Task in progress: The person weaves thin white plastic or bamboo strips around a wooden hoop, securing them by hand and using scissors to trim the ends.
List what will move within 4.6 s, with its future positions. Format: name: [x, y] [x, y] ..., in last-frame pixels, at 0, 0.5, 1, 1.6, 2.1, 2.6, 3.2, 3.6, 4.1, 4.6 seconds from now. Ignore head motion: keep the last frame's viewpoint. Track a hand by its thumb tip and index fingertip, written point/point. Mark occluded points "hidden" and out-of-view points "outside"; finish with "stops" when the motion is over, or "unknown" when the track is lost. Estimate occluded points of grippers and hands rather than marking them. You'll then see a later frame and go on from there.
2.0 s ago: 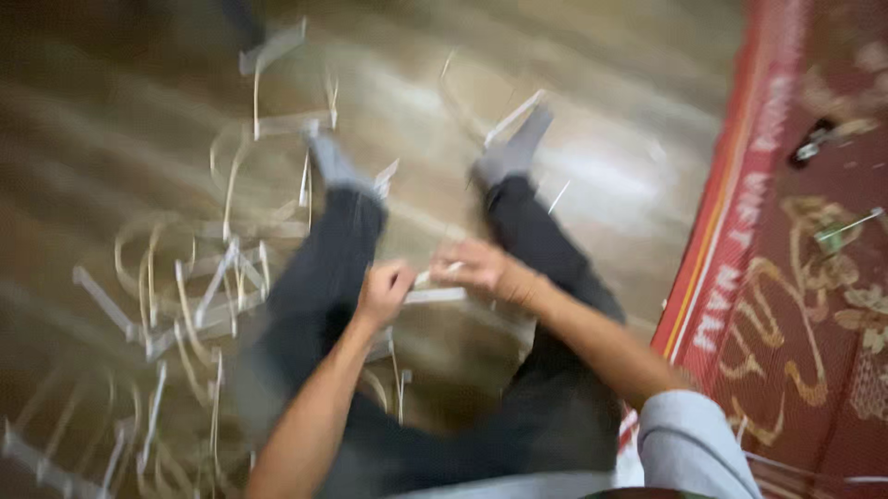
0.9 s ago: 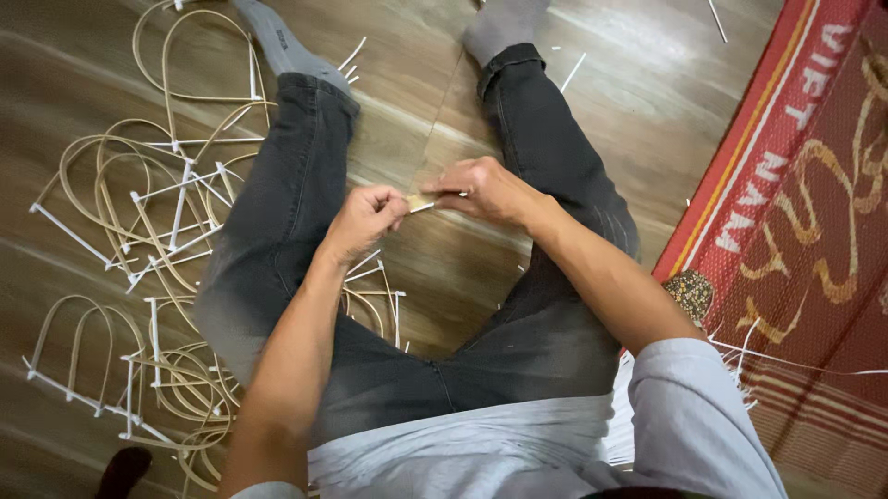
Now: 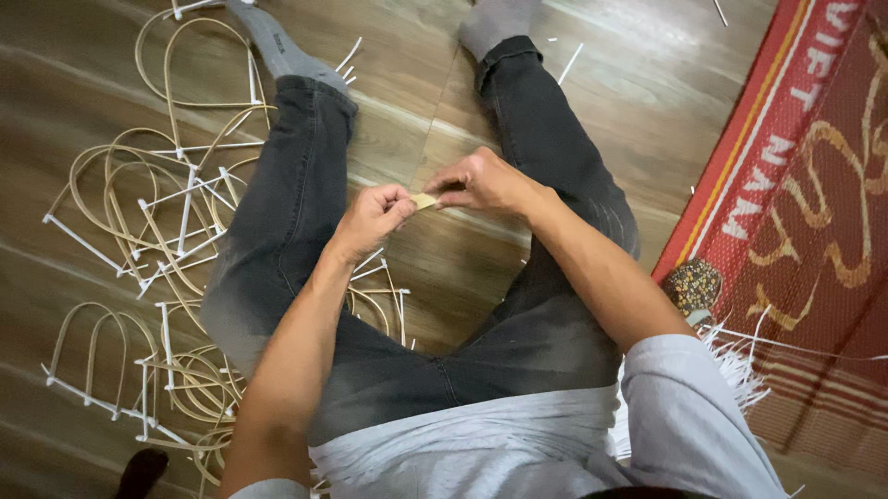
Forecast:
bent bamboo hoop pair with white crossbars: [422, 201] [426, 206] [427, 203] [428, 206] [258, 126] [157, 185] [169, 257] [186, 241] [168, 247] [241, 251]
thin white plastic strip: hidden hidden hidden hidden [606, 246] [606, 246] [606, 246] [594, 227] [613, 178] [584, 219]
left hand: [414, 205]/[411, 215] [416, 209]/[413, 222] [416, 206]/[416, 216] [416, 205]/[420, 215] [166, 197]/[192, 225] [71, 292]/[109, 312] [88, 354]/[116, 372] [111, 366]/[135, 387] [89, 371]/[121, 399] [172, 348]/[203, 369]
right hand: [438, 207]/[429, 188] [441, 212]/[429, 192] [441, 206]/[430, 187] [448, 212]/[436, 193] [691, 273]/[687, 278] [562, 214]/[565, 202] [583, 183]/[587, 187] [573, 199]/[572, 187] [613, 189]/[612, 189] unknown

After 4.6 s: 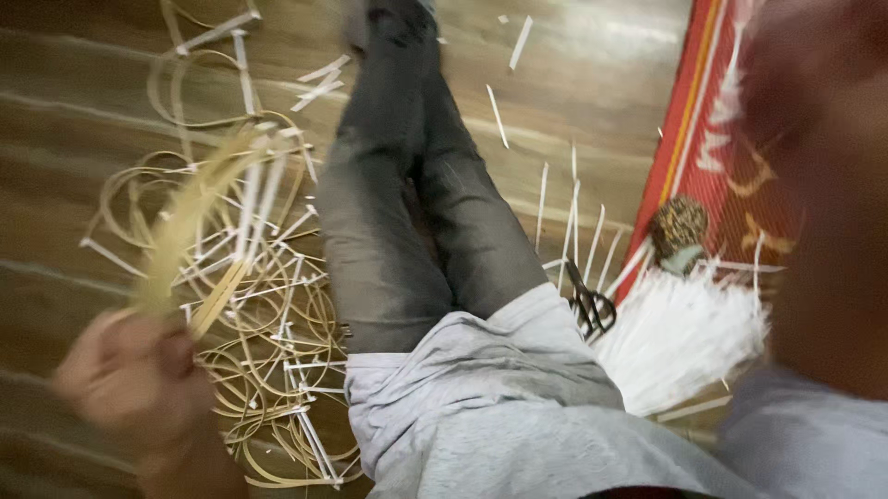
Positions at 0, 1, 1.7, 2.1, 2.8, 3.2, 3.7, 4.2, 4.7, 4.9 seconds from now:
bent bamboo hoop pair with white crossbars: [211, 229] [349, 237] [372, 249] [383, 271] [370, 284] [369, 278] [390, 254] [374, 277] [372, 287] [370, 293]
thin white plastic strip: [539, 182] [381, 323] [392, 323] [446, 359] [427, 346] [429, 338] [432, 328] [426, 364] [412, 350] [410, 355]
left hand: [154, 314]/[181, 333] [306, 282]/[328, 306] [314, 283]/[327, 309] [343, 282]/[353, 306] [352, 282]/[355, 316] [353, 275]/[357, 304] [352, 270]/[355, 301] [353, 276]/[357, 303] [359, 287]/[356, 311] [358, 290]/[350, 318]

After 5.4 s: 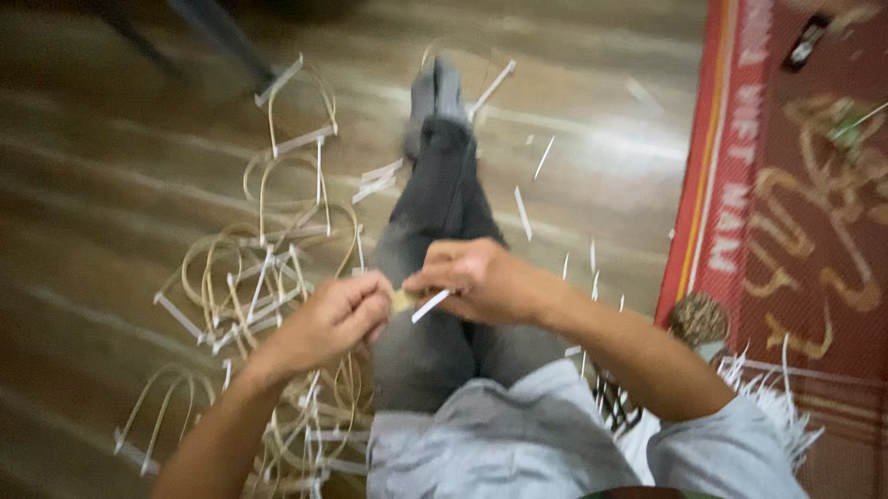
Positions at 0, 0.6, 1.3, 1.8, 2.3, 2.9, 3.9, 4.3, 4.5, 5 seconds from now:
bent bamboo hoop pair with white crossbars: [401, 298] [404, 294] [405, 291] [406, 286] [424, 272] [430, 272] [424, 274] stops
thin white plastic strip: [431, 305] [430, 288] [429, 284] [425, 278] [459, 274] [419, 302] [520, 292] [525, 305] stops
left hand: [388, 299]/[384, 318] [389, 287]/[384, 306] [389, 282]/[388, 300] [392, 272]/[392, 295] [398, 278]/[398, 302] [395, 274]/[391, 306] [386, 273]/[389, 306] [396, 281]/[393, 309] [397, 282]/[396, 309] [388, 276]/[388, 295]
right hand: [432, 300]/[411, 286] [430, 298]/[408, 280] [429, 294]/[407, 275] [423, 290]/[403, 272] [436, 296]/[439, 312] [412, 308]/[427, 335] [423, 299]/[427, 298] [416, 302]/[421, 306] [417, 300]/[419, 311] [410, 292]/[409, 309]

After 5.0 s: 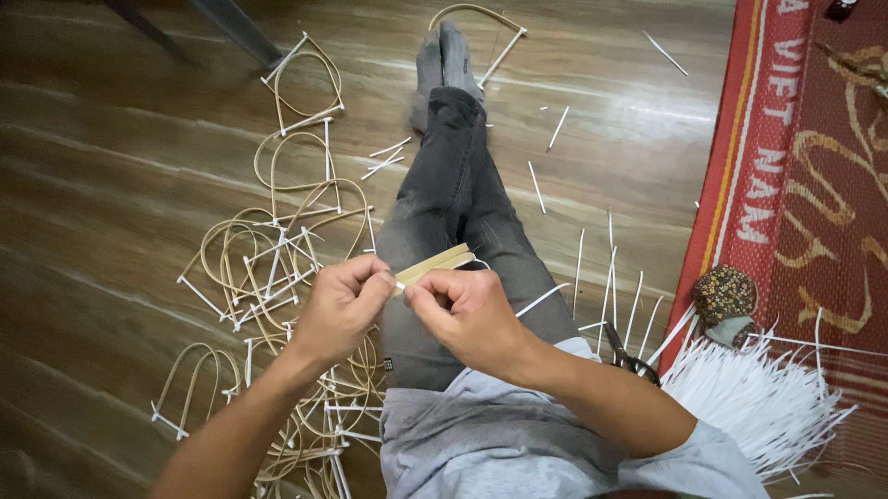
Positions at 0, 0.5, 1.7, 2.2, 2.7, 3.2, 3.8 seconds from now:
bent bamboo hoop pair with white crossbars: [425, 269] [417, 264] [426, 270] [410, 226] [423, 250] [362, 208] [407, 235]
thin white plastic strip: [530, 305] [529, 303] [392, 232] [373, 227] [387, 250] [383, 232] [436, 242]
left hand: [389, 277]/[390, 296] [366, 260]/[368, 280] [412, 279]/[422, 282] [371, 249]/[377, 272] [374, 273]/[385, 292] [321, 206]/[330, 224] [366, 264]/[372, 282]
right hand: [410, 294]/[410, 311] [409, 276]/[403, 284] [413, 264]/[407, 247] [428, 303]/[423, 306] [426, 293]/[425, 294] [443, 305]/[436, 304] [404, 304]/[401, 281]

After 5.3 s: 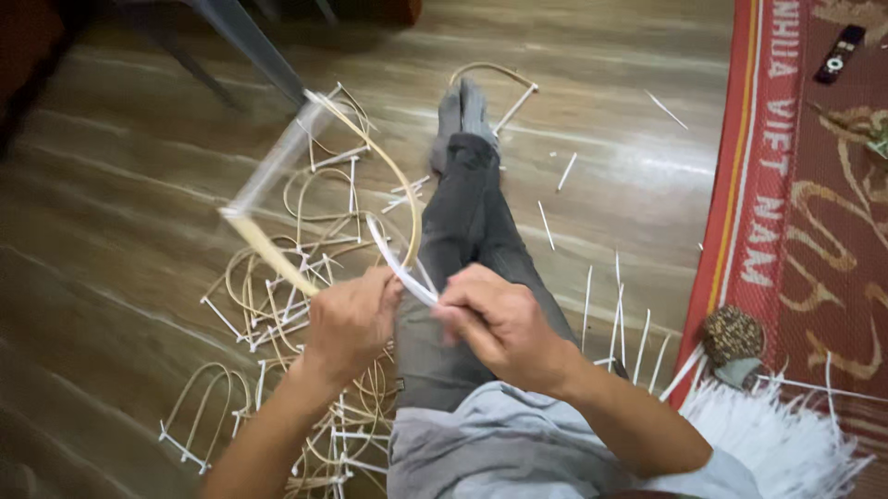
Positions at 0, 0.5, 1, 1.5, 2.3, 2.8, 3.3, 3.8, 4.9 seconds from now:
bent bamboo hoop pair with white crossbars: [326, 201] [409, 241] [433, 239] [313, 241] [420, 264] [474, 346] [408, 264] [303, 196] [421, 267]
thin white plastic strip: [400, 270] [413, 254] [422, 245] [448, 282] [431, 337] [400, 319] [389, 294] [416, 218] [410, 297]
left hand: [411, 299]/[409, 289] [392, 310]/[400, 316] [384, 258]/[392, 285] [285, 234]/[297, 245] [408, 309]/[398, 326] [419, 356]/[434, 379] [425, 324]/[428, 333] [405, 297]/[395, 297] [407, 314]/[393, 333]
right hand: [438, 318]/[437, 316] [441, 294]/[438, 302] [428, 299]/[427, 302] [522, 310]/[530, 318] [449, 355]/[450, 354] [385, 286]/[390, 276] [460, 333]/[450, 300] [468, 307]/[462, 310] [431, 323]/[428, 321]

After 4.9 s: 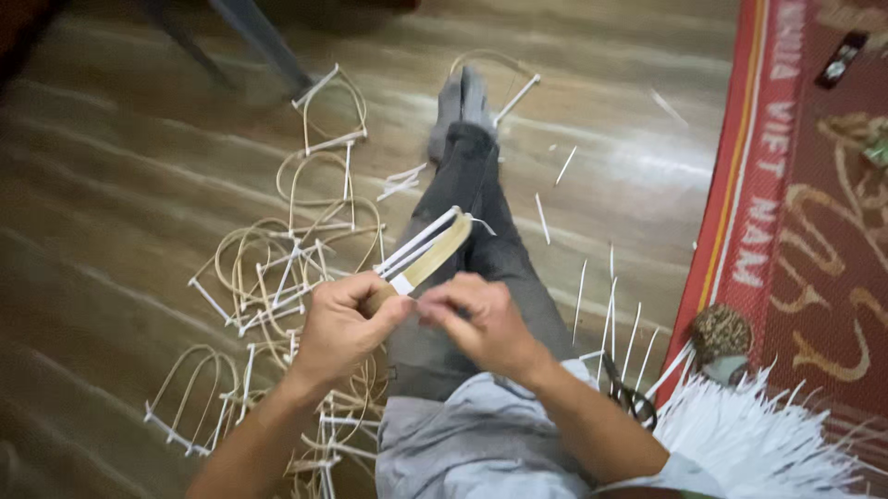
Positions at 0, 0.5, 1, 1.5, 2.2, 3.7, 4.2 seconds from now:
bent bamboo hoop pair with white crossbars: [420, 259] [475, 324] [412, 246] [407, 268] [414, 272] [409, 306] [411, 318]
thin white plastic strip: [408, 288] [408, 286] [395, 280] [469, 397] [398, 299] [409, 306] [391, 389]
left hand: [405, 304]/[390, 323] [430, 341]/[446, 355] [439, 321]/[433, 323] [361, 280]/[366, 305] [396, 314]/[391, 317] [376, 294]/[387, 310] [377, 301]/[388, 313]
right hand: [428, 315]/[426, 312] [395, 259]/[394, 251] [430, 315]/[425, 293] [420, 329]/[407, 326] [414, 328]/[406, 330] [429, 328]/[426, 326] [434, 340]/[425, 330]

